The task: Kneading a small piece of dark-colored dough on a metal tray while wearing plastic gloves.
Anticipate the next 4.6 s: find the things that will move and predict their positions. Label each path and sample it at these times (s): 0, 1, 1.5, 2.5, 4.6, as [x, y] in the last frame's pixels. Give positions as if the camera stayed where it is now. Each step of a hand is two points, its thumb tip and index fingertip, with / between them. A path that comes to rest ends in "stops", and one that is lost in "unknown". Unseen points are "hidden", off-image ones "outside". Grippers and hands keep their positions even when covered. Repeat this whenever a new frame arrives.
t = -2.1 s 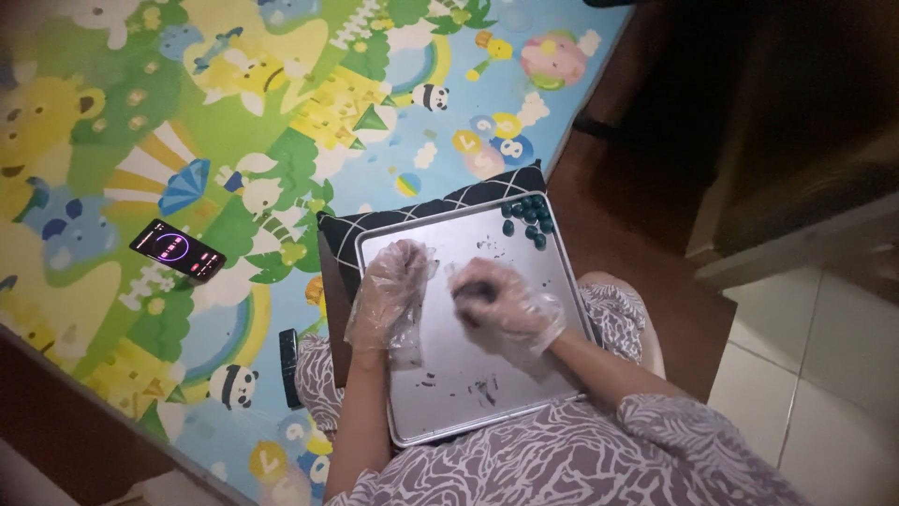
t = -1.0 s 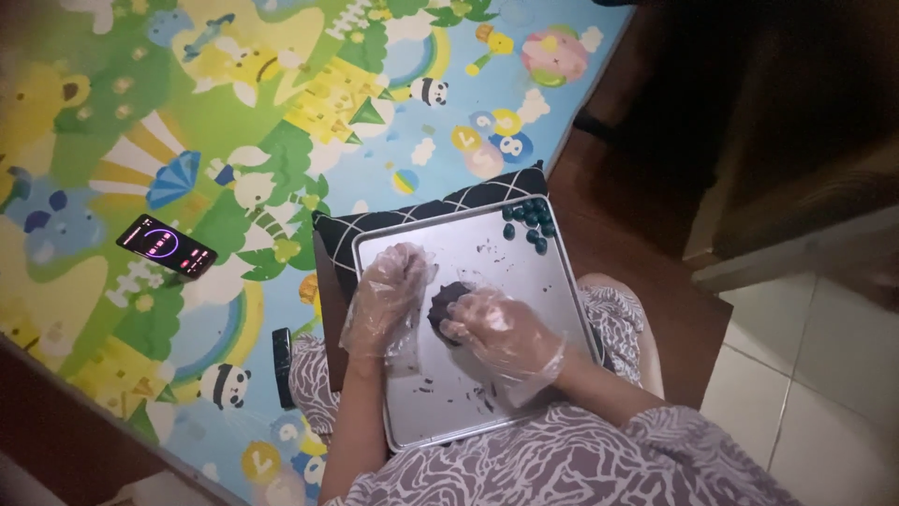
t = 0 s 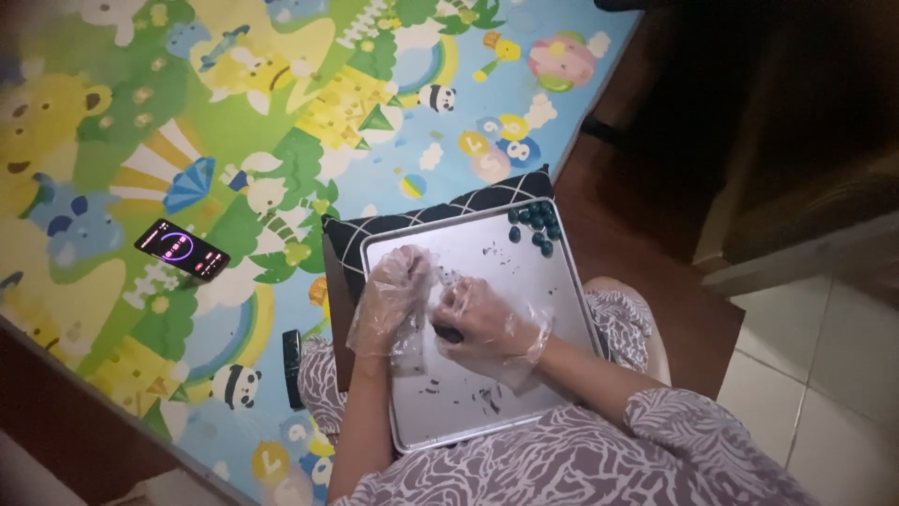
right hand: [443, 345]/[437, 322] [467, 335]/[444, 301] [467, 314]/[463, 317] [437, 352]/[429, 320] [454, 327]/[445, 323]

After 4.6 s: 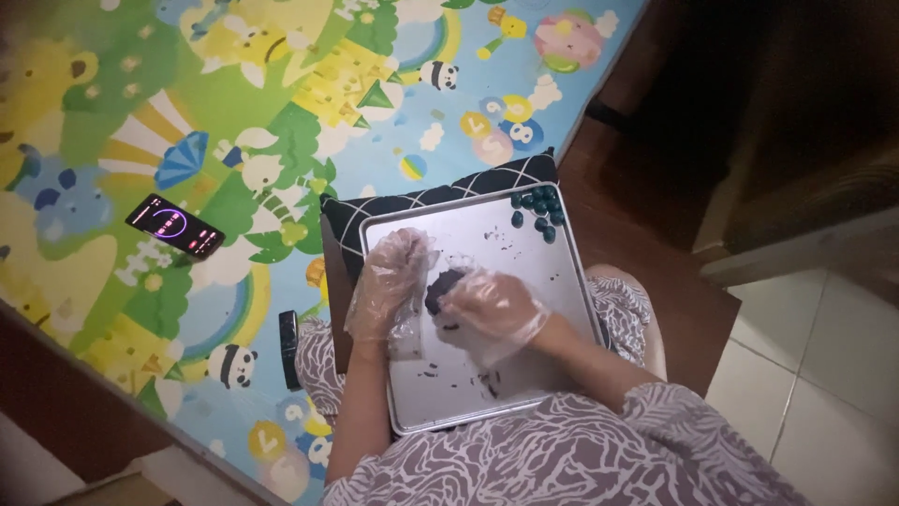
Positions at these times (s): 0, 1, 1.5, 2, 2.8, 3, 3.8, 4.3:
dark dough lump: [448, 295] [444, 302] [469, 300] [463, 306] [460, 304] [452, 308] [449, 296] [453, 286]
right hand: [458, 312]/[448, 308] [434, 317]/[426, 301] [463, 301]/[450, 286] [469, 311]/[461, 297] [454, 314]/[452, 284] [456, 360]/[434, 290] [432, 303]/[428, 304] [439, 275]/[436, 277]

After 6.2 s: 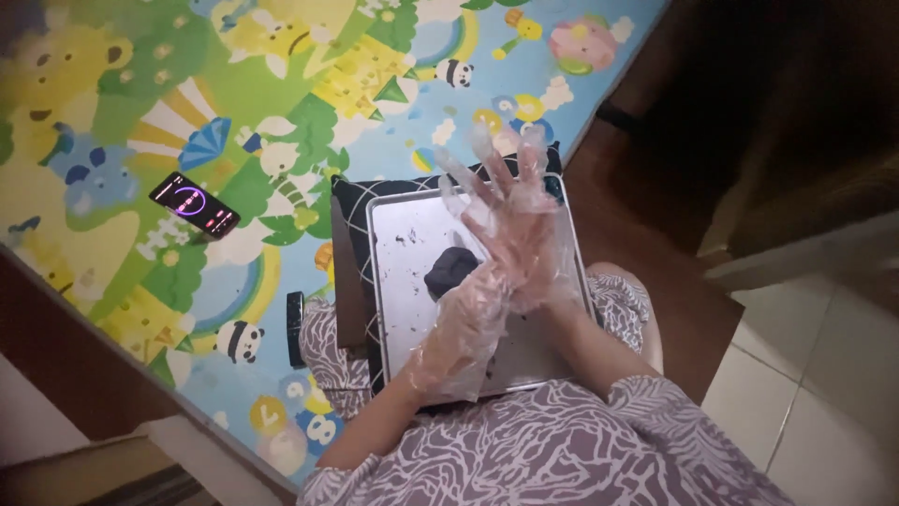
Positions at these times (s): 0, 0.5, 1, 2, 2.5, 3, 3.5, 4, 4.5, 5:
dark dough lump: [451, 274] [451, 274] [458, 272] [468, 268] [438, 281] [441, 274] [442, 274] [439, 276] [448, 292] [467, 275]
left hand: [545, 336]/[519, 270] [524, 332]/[503, 294] [451, 263]/[454, 256] [419, 215]/[415, 219] [418, 217]/[414, 223] [417, 224]/[414, 222] [417, 224]/[415, 221] [422, 220]/[415, 219] [423, 216]/[416, 222] [418, 222]/[413, 225]
right hand: [535, 198]/[520, 137] [471, 275]/[482, 163] [439, 281]/[425, 237] [455, 293]/[445, 265] [437, 288]/[415, 270] [452, 290]/[448, 290] [447, 280]/[446, 282] [424, 313]/[416, 262] [433, 309]/[435, 289] [446, 278]/[436, 252]

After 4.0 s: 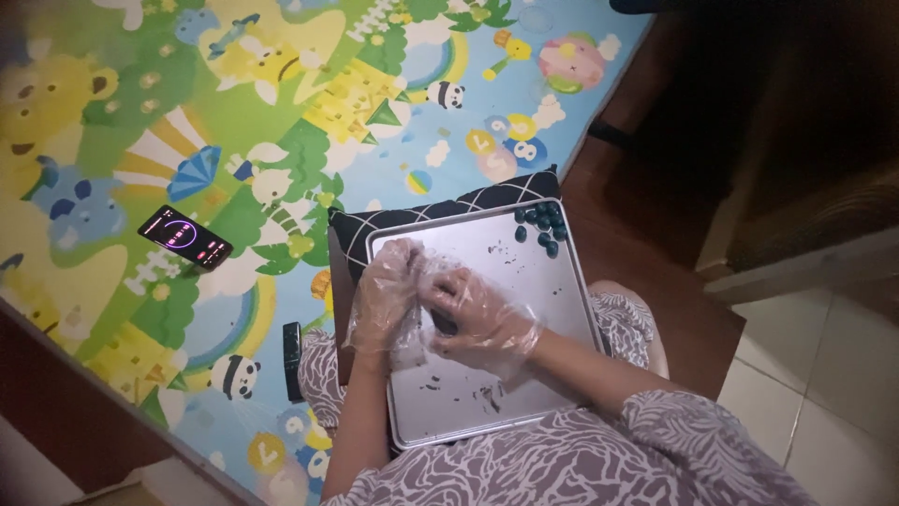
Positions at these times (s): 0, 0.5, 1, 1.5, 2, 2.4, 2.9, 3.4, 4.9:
dark dough lump: [447, 312] [456, 327] [477, 312] [453, 315] [453, 315] [445, 322] [450, 332] [479, 312] [443, 315]
right hand: [432, 349]/[421, 295] [441, 343]/[441, 320] [454, 313]/[442, 286] [487, 331]/[470, 303] [456, 312]/[456, 313] [437, 368]/[414, 308] [436, 336]/[449, 335] [457, 327]/[446, 301] [436, 352]/[426, 295]

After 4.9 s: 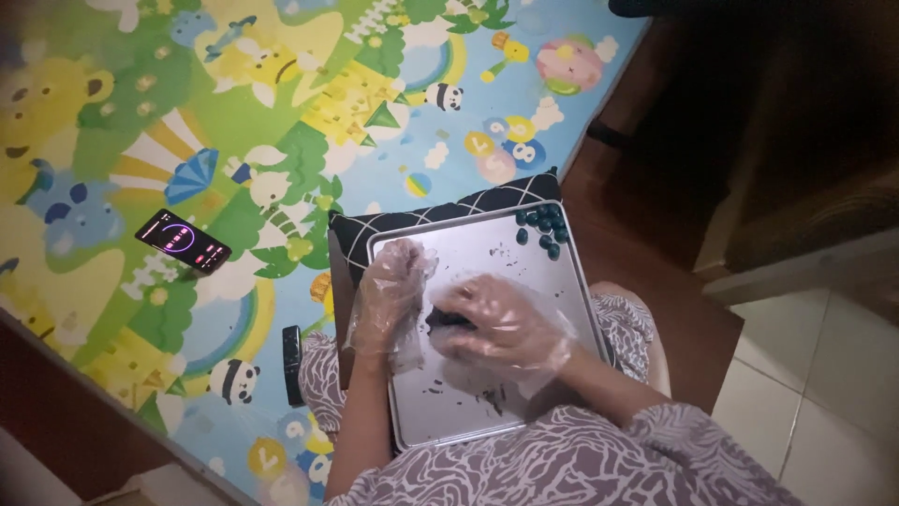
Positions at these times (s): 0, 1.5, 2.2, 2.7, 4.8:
right hand: [442, 359]/[432, 301] [457, 356]/[427, 302] [467, 330]/[462, 336] [445, 337]/[434, 297] [467, 341]/[459, 352]

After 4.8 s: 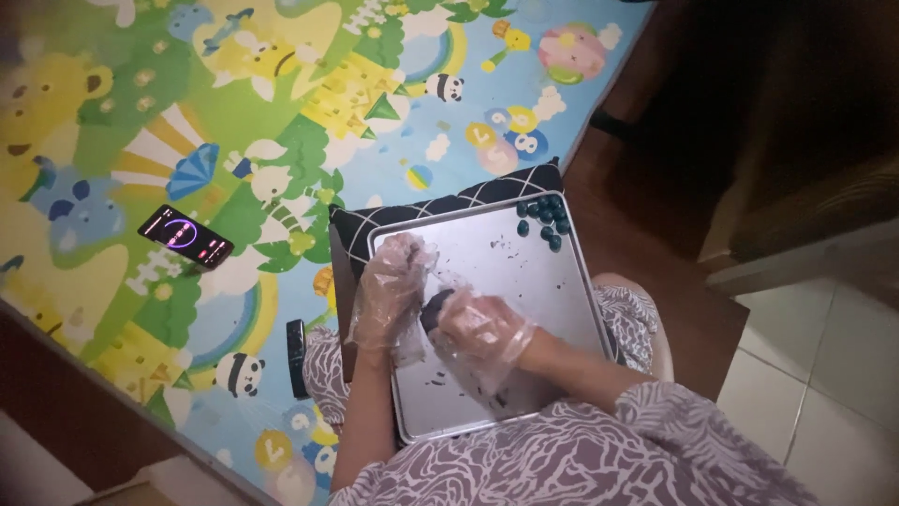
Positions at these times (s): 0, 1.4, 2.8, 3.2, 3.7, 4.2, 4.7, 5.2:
dark dough lump: [440, 312] [484, 307] [450, 314] [449, 333] [458, 316] [479, 317] [466, 319] [466, 314]
right hand: [466, 334]/[458, 346] [478, 302]/[466, 268] [450, 338]/[470, 337] [440, 369]/[416, 304] [447, 330]/[441, 318] [488, 326]/[473, 295] [472, 353]/[447, 294] [461, 339]/[449, 313]

